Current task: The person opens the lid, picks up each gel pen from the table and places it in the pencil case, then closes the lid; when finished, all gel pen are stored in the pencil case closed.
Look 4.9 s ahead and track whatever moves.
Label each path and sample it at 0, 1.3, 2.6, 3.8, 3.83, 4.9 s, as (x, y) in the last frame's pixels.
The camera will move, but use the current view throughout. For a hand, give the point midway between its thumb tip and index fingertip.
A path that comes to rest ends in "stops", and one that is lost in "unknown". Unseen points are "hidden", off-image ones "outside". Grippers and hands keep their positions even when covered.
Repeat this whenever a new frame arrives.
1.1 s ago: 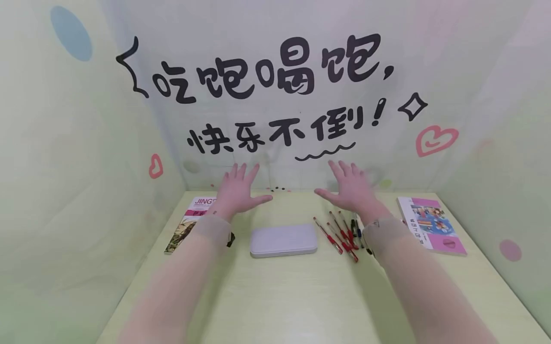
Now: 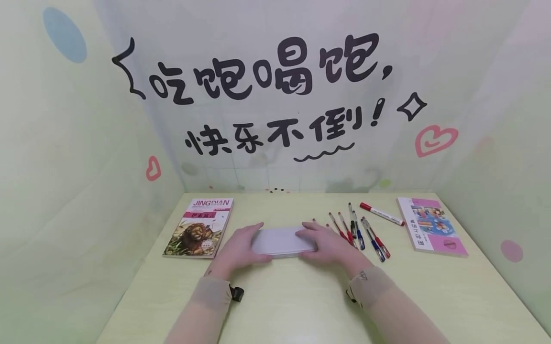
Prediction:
red gel pen: (379, 239) (379, 239) (379, 239) (375, 235) (375, 235) (346, 225)
right hand: (298, 245) (308, 219) (313, 203) (384, 239) (383, 240) (355, 232)

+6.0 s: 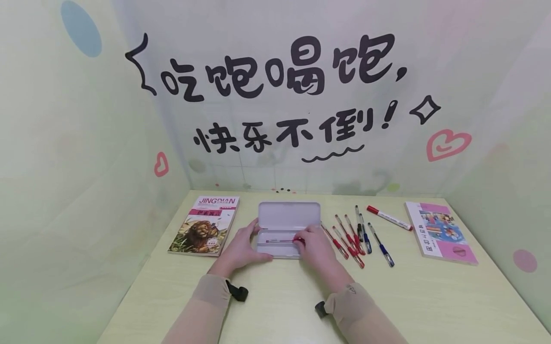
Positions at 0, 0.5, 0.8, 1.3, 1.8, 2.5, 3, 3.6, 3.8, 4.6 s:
blue gel pen: (381, 245) (381, 245) (381, 245) (381, 245) (381, 245) (378, 239) (378, 237) (357, 227) (343, 227) (298, 230)
right hand: (296, 244) (295, 245) (296, 243) (317, 227) (352, 227) (381, 238) (383, 245) (363, 232) (348, 231) (303, 235)

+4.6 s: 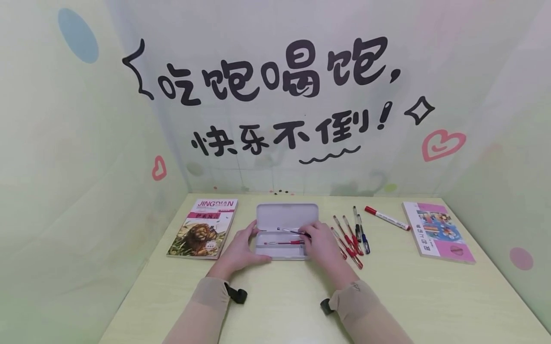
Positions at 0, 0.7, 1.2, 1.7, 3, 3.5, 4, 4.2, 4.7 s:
blue gel pen: (295, 231) (283, 236) (283, 237) (282, 234) (289, 238) stops
blue gel pen: (363, 236) (363, 236) (363, 236) (363, 236) (363, 236) (362, 233) (364, 233) (364, 233) (353, 225)
right hand: (301, 236) (290, 240) (290, 240) (294, 236) (366, 232) (369, 239) (372, 244) (372, 245) (360, 233)

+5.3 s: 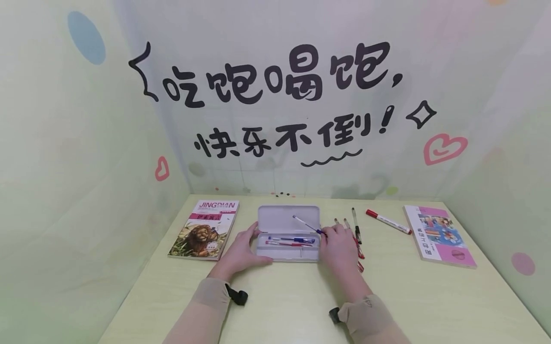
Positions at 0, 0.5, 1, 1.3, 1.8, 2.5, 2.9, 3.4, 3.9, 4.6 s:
blue gel pen: (312, 227) (289, 234) (283, 239) (283, 240) (287, 241) stops
black gel pen: (356, 227) (356, 227) (356, 227) (356, 227) (356, 227) (356, 227) (356, 227) (359, 226) (358, 226) (340, 214)
right hand: (324, 234) (306, 237) (298, 243) (296, 244) (300, 236) (350, 225) (361, 230) (364, 236) (365, 240) (352, 226)

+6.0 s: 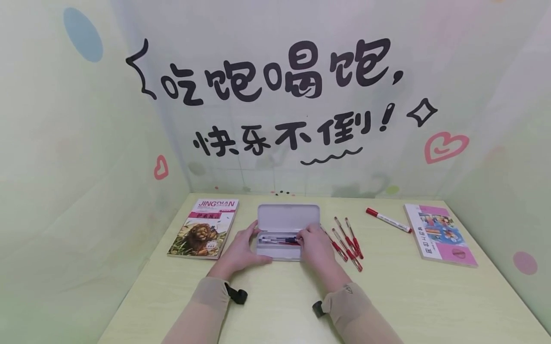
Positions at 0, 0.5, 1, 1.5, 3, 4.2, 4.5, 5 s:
red gel pen: (354, 238) (354, 238) (354, 238) (352, 232) (337, 220) (282, 235) stops
right hand: (300, 242) (306, 234) (341, 227) (356, 235) (347, 228) (295, 236) stops

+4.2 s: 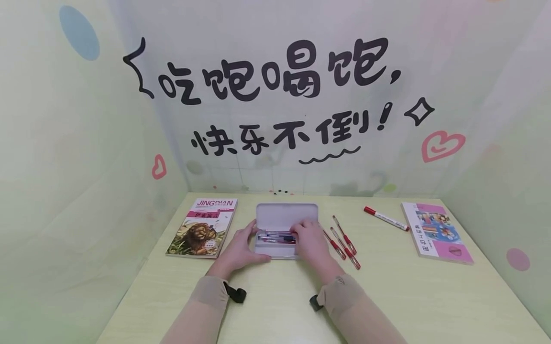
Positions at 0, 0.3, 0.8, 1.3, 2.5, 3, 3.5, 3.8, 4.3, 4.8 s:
red gel pen: (344, 235) (344, 235) (344, 235) (344, 235) (341, 233) (343, 233) (343, 225) (333, 217) (301, 219) (280, 229)
right hand: (294, 235) (293, 237) (293, 233) (315, 224) (349, 238) (351, 242) (351, 233) (342, 225) (312, 225) (294, 234)

